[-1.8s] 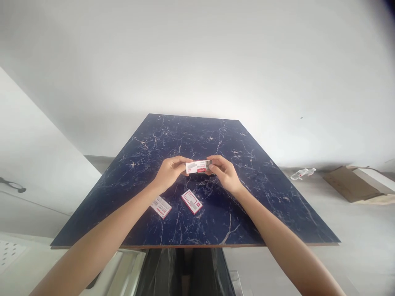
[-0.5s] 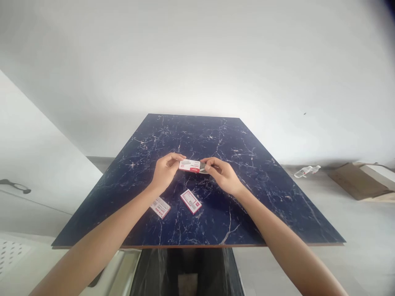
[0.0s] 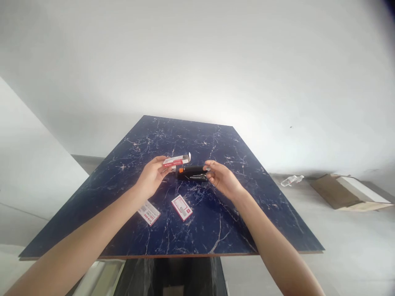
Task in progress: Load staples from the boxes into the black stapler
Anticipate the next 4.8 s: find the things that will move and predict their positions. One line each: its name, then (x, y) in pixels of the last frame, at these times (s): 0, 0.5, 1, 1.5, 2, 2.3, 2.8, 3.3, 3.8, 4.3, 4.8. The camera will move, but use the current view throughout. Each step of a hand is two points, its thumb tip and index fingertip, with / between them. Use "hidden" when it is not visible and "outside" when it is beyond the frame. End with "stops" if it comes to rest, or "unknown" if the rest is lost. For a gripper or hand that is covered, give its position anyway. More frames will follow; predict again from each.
red and white staple box: (175, 161) (188, 170) (190, 172) (190, 176) (190, 181) (188, 173) (187, 171) (190, 173) (191, 172) (189, 184) (191, 184)
left hand: (171, 163)/(169, 160) (180, 169)/(180, 170) (181, 168)/(189, 165) (185, 175)/(189, 170) (184, 175)/(189, 172) (183, 170)/(185, 168) (182, 168)/(184, 165) (183, 169)/(185, 167) (186, 172)/(187, 169) (193, 191)/(198, 173) (194, 190)/(196, 175)
right hand: (211, 164)/(208, 163) (204, 169)/(198, 173) (200, 172)/(198, 175) (199, 176)/(199, 182) (201, 187)/(197, 188) (202, 178)/(198, 178) (204, 178)/(202, 177) (201, 176)/(199, 176) (205, 168)/(199, 169) (200, 176)/(195, 182) (201, 175)/(199, 184)

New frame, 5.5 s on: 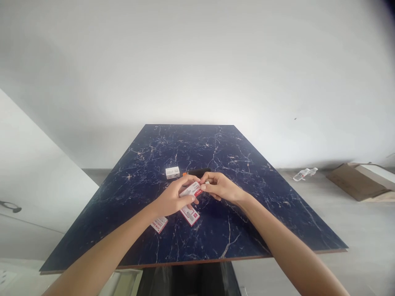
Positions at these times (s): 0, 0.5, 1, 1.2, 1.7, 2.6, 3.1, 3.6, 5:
red and white staple box: (191, 191) (183, 192) stops
left hand: (196, 195)/(201, 182) (187, 181)/(188, 178) (186, 182)/(188, 171) (185, 181)/(188, 171) (185, 182)/(188, 171) (185, 182)/(189, 171) (185, 182)/(188, 169) (187, 182)/(188, 169) (192, 198)/(193, 175)
right hand: (202, 184)/(203, 185) (224, 160)/(222, 159) (216, 174)/(213, 172) (214, 178)/(212, 175) (214, 177)/(211, 175) (213, 178)/(212, 177) (226, 170)/(222, 169) (218, 179)/(212, 173) (210, 184)/(202, 166)

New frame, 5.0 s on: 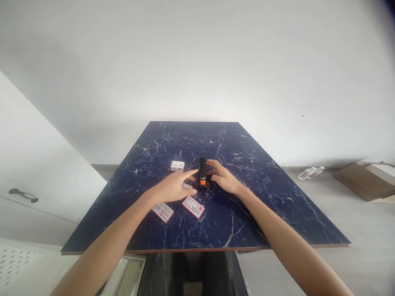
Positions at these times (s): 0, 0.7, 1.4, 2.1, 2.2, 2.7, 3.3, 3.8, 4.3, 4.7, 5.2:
red and white staple box: (187, 187) (197, 186) (196, 185) (198, 194) stops
red and white staple box: (193, 206) (193, 206) (193, 206) (196, 206) (195, 207) (194, 208) (197, 184) (200, 188) stops
red and white staple box: (163, 211) (163, 211) (163, 211) (163, 211) (163, 211) (163, 211) (163, 211) (165, 209) (202, 183) (201, 180) (198, 181)
left hand: (197, 191)/(198, 170) (199, 189)/(202, 170) (201, 194)/(202, 170) (204, 209)/(194, 189) (201, 216)/(192, 198) (193, 222)/(198, 202) (200, 195)/(197, 184) (180, 205)/(172, 179) (204, 191)/(203, 163) (204, 191)/(203, 166) (199, 188)/(195, 182)
right hand: (214, 179)/(206, 161) (213, 177)/(205, 162) (213, 178)/(205, 163) (214, 177)/(205, 163) (214, 176)/(205, 163) (214, 176)/(204, 167) (213, 176)/(204, 169) stops

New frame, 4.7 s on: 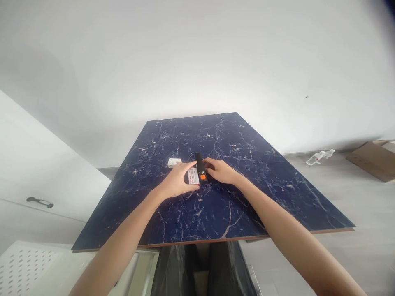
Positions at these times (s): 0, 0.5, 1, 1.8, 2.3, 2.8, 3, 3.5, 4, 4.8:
red and white staple box: (193, 175) (190, 176) (191, 178) (191, 177) (191, 180) (191, 180) (191, 180) (191, 180) (210, 213) (186, 177)
small white staple box: (174, 162) (174, 162) (174, 162) (174, 162) (174, 163) (191, 167) (191, 167) (192, 165) (192, 166) (205, 161)
left hand: (198, 186)/(197, 161) (193, 183)/(190, 178) (196, 189)/(194, 169) (199, 191)/(194, 159) (177, 161)/(175, 154) (188, 169)/(191, 157) (192, 192)/(191, 158) (194, 194)/(190, 159) (193, 194)/(190, 159) (193, 196)/(187, 158)
right hand: (209, 169)/(201, 164) (210, 169)/(201, 165) (210, 170)/(201, 165) (208, 174)/(204, 172) (208, 174)/(206, 174) (209, 174)/(206, 174) (209, 174)/(206, 173) (212, 171)/(209, 168) (204, 209)/(211, 194) (188, 187)/(186, 164)

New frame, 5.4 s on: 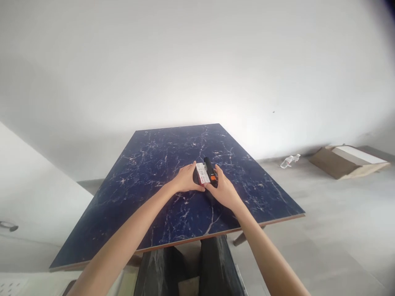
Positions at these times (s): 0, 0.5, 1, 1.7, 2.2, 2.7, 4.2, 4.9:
black stapler with orange tip: (210, 170) (245, 151) (244, 150) (243, 154) (243, 154) (243, 154) (243, 150) (189, 155)
red and white staple box: (202, 173) (238, 155) (238, 156) (239, 159) (239, 159) (239, 159) (236, 155) (189, 162)
small white staple box: (199, 164) (235, 150) (234, 151) (232, 153) (231, 154) (231, 154) (232, 152) (183, 159)
left hand: (205, 190)/(199, 161) (240, 168)/(232, 147) (227, 162)/(234, 154) (176, 160)/(177, 158) (184, 169)/(179, 177) (184, 169)/(177, 176) (156, 166)/(158, 163) (150, 170)/(152, 165)
right hand: (207, 182)/(214, 164) (239, 159)/(251, 151) (238, 162)/(245, 150) (219, 165)/(222, 155) (199, 170)/(205, 175) (202, 168)/(205, 171) (234, 161)/(242, 149) (191, 168)/(193, 154)

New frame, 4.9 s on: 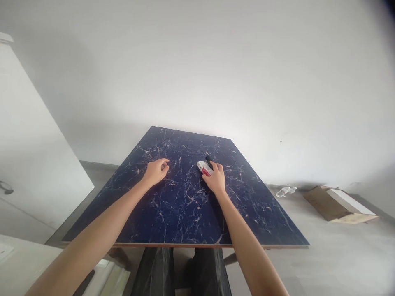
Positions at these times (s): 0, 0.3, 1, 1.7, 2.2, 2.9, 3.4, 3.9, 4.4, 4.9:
black stapler with orange tip: (209, 162) (162, 157) (164, 165) (159, 170) (166, 175) (173, 175) (173, 176) (175, 179) stops
red and white staple box: (206, 169) (158, 164) (154, 166) (148, 159) (152, 168) (151, 167) (150, 166) (147, 158) (158, 167) (168, 171)
small white staple box: (201, 164) (186, 163) (155, 159) stops
left hand: (168, 167)/(170, 162) (153, 160)/(157, 158) (159, 165)/(154, 162) (149, 158)/(149, 154) (148, 161)/(150, 163) (157, 171)/(157, 171) (144, 165)/(144, 163) (146, 163)/(144, 159) (155, 168)/(155, 161) (161, 172)/(163, 164)
right hand: (206, 175)/(210, 162) (158, 172)/(163, 158) (165, 167)/(165, 163) (169, 170)/(170, 159) (171, 177)/(174, 175) (179, 178)/(176, 171) (186, 178)/(180, 176) (192, 166)/(190, 165) (186, 166)/(184, 165) (178, 171)/(177, 169)

